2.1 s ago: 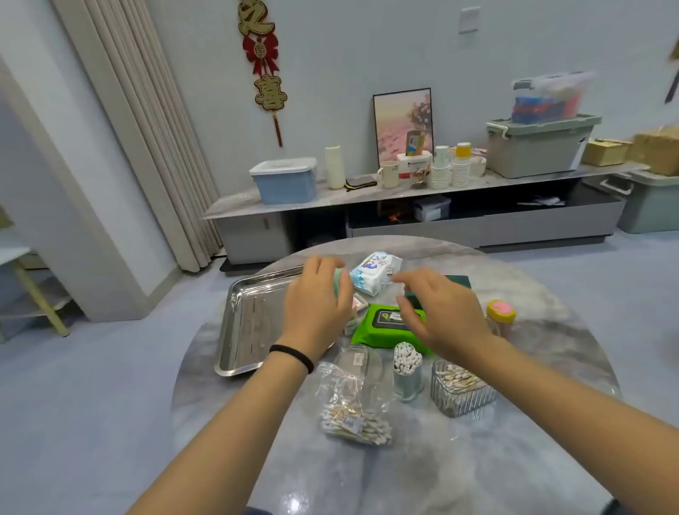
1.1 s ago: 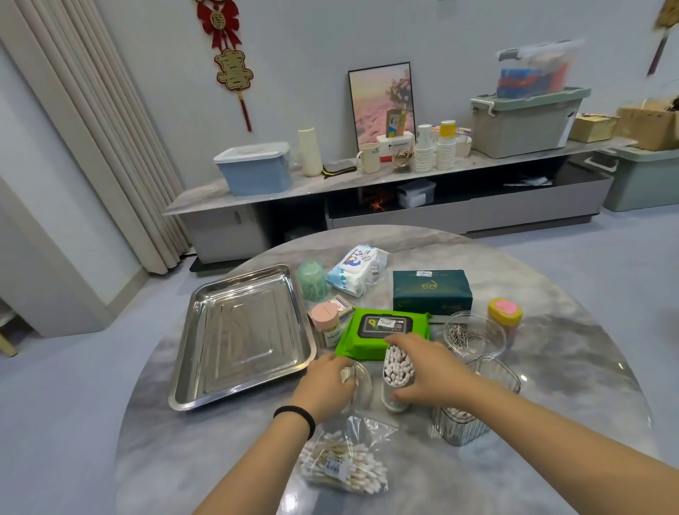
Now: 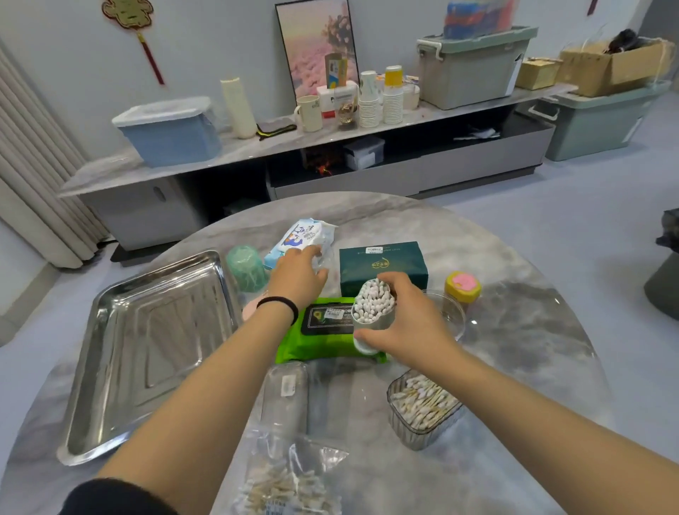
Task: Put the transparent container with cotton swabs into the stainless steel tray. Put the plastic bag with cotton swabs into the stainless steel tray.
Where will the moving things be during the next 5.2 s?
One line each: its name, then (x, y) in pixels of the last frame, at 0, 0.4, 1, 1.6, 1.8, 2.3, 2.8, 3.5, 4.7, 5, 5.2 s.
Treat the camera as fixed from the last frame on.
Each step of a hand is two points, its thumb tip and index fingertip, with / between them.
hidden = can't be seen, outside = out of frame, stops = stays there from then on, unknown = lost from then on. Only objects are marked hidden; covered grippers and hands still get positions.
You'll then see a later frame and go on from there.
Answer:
pale green cotton swab holder: (372, 312) (387, 307) (344, 327) (341, 331) (341, 330) (312, 346) (288, 327) (148, 315) (120, 366) stops
tall clear swab holder cover: (319, 258) (323, 255) (262, 325) (276, 333) (280, 333) (304, 343) (280, 322) (142, 306) (113, 357) stops
left hand: (324, 268)/(317, 249) (318, 266)/(326, 246) (228, 323)/(223, 289) (244, 337)/(234, 294) (248, 339)/(239, 298) (275, 348)/(270, 305) (261, 319)/(304, 315) (132, 290)/(166, 298) (139, 371)/(151, 370) (125, 416)/(132, 428) (117, 462)/(119, 478)
right hand: (353, 329)/(377, 270) (373, 329)/(380, 271) (318, 363)/(335, 291) (319, 368)/(324, 284) (318, 368)/(324, 281) (309, 391)/(313, 282) (281, 366)/(295, 285) (150, 297)/(141, 295) (162, 336)/(173, 358) (171, 374)/(167, 413) (165, 415)/(167, 464)

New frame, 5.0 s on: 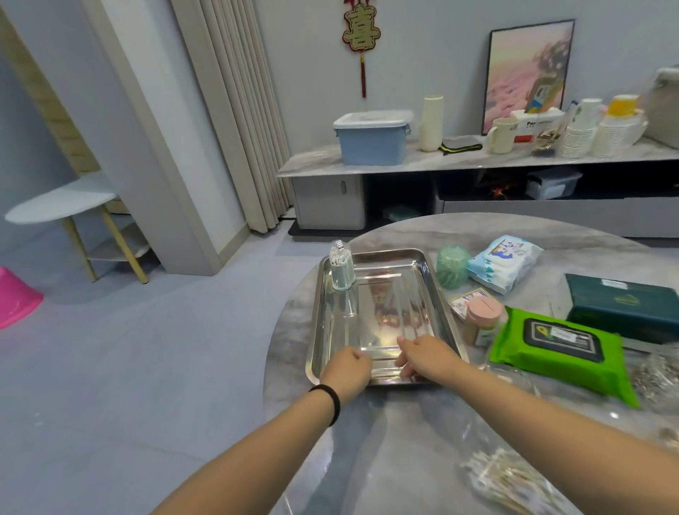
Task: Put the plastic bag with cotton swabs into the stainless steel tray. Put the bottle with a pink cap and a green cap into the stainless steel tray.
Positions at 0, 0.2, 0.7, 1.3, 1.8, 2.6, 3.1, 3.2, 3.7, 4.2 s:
plastic bag of cotton swabs: (515, 476) (515, 476) (515, 476) (520, 494) (447, 381) (384, 318) (381, 314) (382, 312) (381, 312) (367, 312)
bottle with pink cap: (482, 320) (482, 320) (482, 320) (482, 320) (482, 320) (482, 320) (482, 320) (495, 307) (467, 291) (397, 294)
left hand: (363, 355)/(369, 367) (366, 388)/(373, 402) (396, 459)/(399, 461) (499, 470)/(502, 470) (429, 325)/(436, 335) (375, 320)/(383, 328) (388, 320)/(382, 323) (398, 323)/(395, 327) (416, 338)/(413, 339) (401, 340)/(383, 330)
right hand: (399, 336)/(397, 366) (403, 367)/(406, 408) (436, 494)/(428, 480) (510, 473)/(519, 477) (467, 355)/(474, 372) (404, 321)/(410, 305) (421, 317)/(407, 306) (445, 312)/(432, 298) (458, 293)/(469, 266) (387, 299)/(394, 268)

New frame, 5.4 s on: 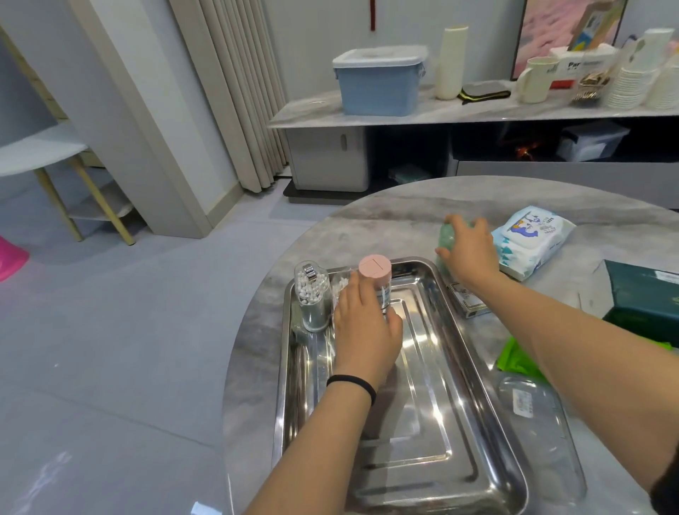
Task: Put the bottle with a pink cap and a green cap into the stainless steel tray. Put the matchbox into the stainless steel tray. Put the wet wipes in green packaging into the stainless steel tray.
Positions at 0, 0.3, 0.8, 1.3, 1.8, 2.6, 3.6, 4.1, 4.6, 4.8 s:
bottle with green cap: (449, 244) (445, 241) (405, 278) stops
small printed matchbox: (470, 301) (470, 301) (470, 301) (461, 291) (472, 296) (393, 358) (335, 370) (315, 358) stops
green wet wipes pack: (525, 359) (525, 359) (525, 359) (525, 359) (525, 359) (525, 359) (525, 359) (525, 359) (589, 361) (580, 354)
left hand: (389, 305)/(371, 269) (395, 311)/(384, 262) (390, 311)/(381, 262) (398, 309)/(386, 260) (398, 312)/(387, 265) (395, 362)/(386, 348) (314, 365)/(329, 336) (436, 364)/(443, 336) (554, 353)/(534, 347) (559, 340)/(525, 339)
right hand: (439, 248)/(447, 224) (430, 244)/(437, 210) (398, 289)/(397, 243) (457, 304)/(447, 275) (473, 319)/(456, 275) (385, 393)/(371, 312) (348, 378)/(343, 371) (477, 387)/(460, 372) (649, 381)/(644, 366) (623, 370)/(634, 356)

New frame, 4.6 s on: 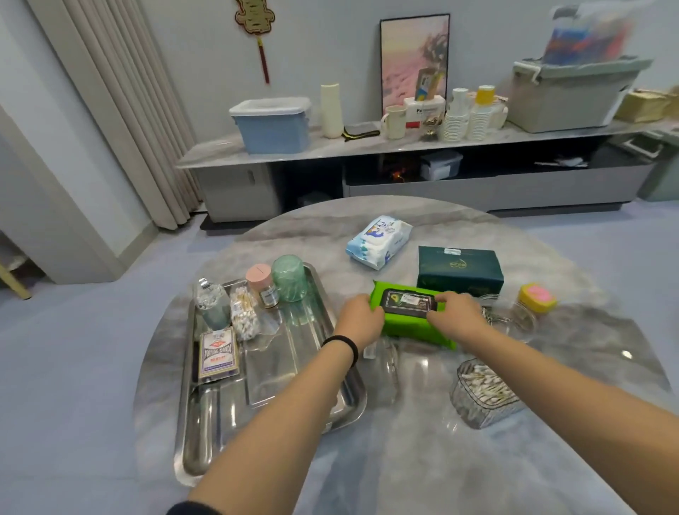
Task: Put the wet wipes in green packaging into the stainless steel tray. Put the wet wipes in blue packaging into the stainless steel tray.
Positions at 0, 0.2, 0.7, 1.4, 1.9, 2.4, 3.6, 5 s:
green wet wipes pack: (410, 312) (411, 310) (391, 289) (304, 323) (295, 328) (296, 333) (309, 344) (309, 344)
blue and white wet wipes pack: (379, 241) (379, 241) (379, 241) (379, 241) (379, 241) (379, 241) (379, 243) (289, 312)
left hand: (378, 308)/(373, 308) (388, 301)/(375, 307) (377, 282)/(364, 270) (299, 308)/(287, 290) (298, 313)/(298, 289) (304, 320)/(307, 299) (372, 241)/(369, 252) (292, 330)/(282, 311)
right hand: (428, 313)/(432, 306) (419, 311)/(431, 303) (401, 291)/(419, 268) (304, 338)/(329, 308) (294, 348)/(303, 340) (320, 346)/(326, 329) (382, 248)/(384, 250) (308, 320)/(303, 310)

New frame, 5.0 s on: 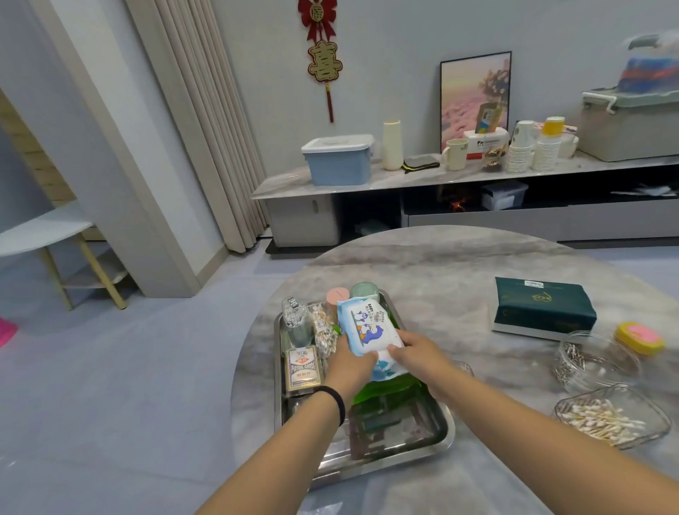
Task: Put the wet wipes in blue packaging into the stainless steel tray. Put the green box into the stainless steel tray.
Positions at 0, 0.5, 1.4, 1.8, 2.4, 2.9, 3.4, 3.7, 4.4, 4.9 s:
dark green tissue box: (543, 308) (543, 308) (544, 305) (532, 307) (499, 287) (397, 299) (318, 374) (327, 408) (323, 419) (319, 411)
left hand: (374, 353)/(362, 335) (369, 343)/(351, 344) (487, 315)/(457, 303) (517, 293)/(496, 295) (493, 285)/(480, 278) (375, 285)/(360, 281) (293, 341)/(292, 338) (299, 367)/(306, 371) (300, 372)/(300, 376) (308, 392)/(301, 368)
right hand: (390, 345)/(383, 335) (382, 338)/(384, 347) (510, 306)/(511, 305) (553, 304)/(570, 290) (529, 288)/(546, 269) (436, 304)/(454, 270) (324, 374)/(341, 357) (324, 395)/(340, 392) (313, 413)/(338, 393) (318, 424)/(334, 406)

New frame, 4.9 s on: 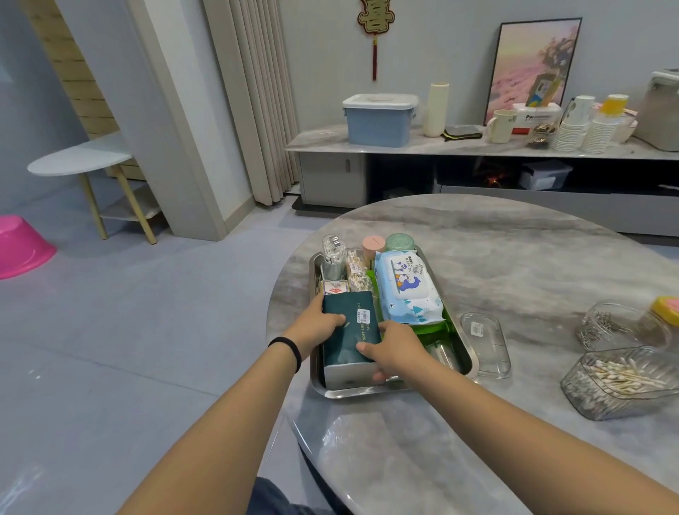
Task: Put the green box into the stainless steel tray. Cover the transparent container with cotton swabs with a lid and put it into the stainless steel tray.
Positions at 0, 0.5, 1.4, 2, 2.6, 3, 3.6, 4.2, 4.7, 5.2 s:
clear rectangular lid: (485, 343) (485, 343) (486, 336) (488, 342) (551, 303) (634, 289) (609, 349) (579, 352) stops
clear ribbed cotton swab container: (621, 382) (621, 382) (621, 382) (621, 382) (621, 382) (621, 382) (629, 393) (589, 379) (586, 379) (584, 377)
left hand: (345, 318)/(337, 300) (348, 316)/(335, 290) (489, 352)/(492, 342) (503, 368)/(497, 371) (564, 330)/(560, 332) (638, 331)/(649, 329) (635, 403)/(570, 315) (578, 374)/(555, 311) (582, 369)/(579, 325) (576, 369)/(577, 324)
right hand: (354, 344)/(368, 334) (356, 343)/(374, 306) (498, 358)/(501, 346) (521, 364)/(508, 357) (576, 295)/(561, 304) (649, 265)/(603, 261) (644, 392)/(594, 321) (604, 393)/(563, 320) (590, 389)/(562, 318) (584, 386)/(563, 315)

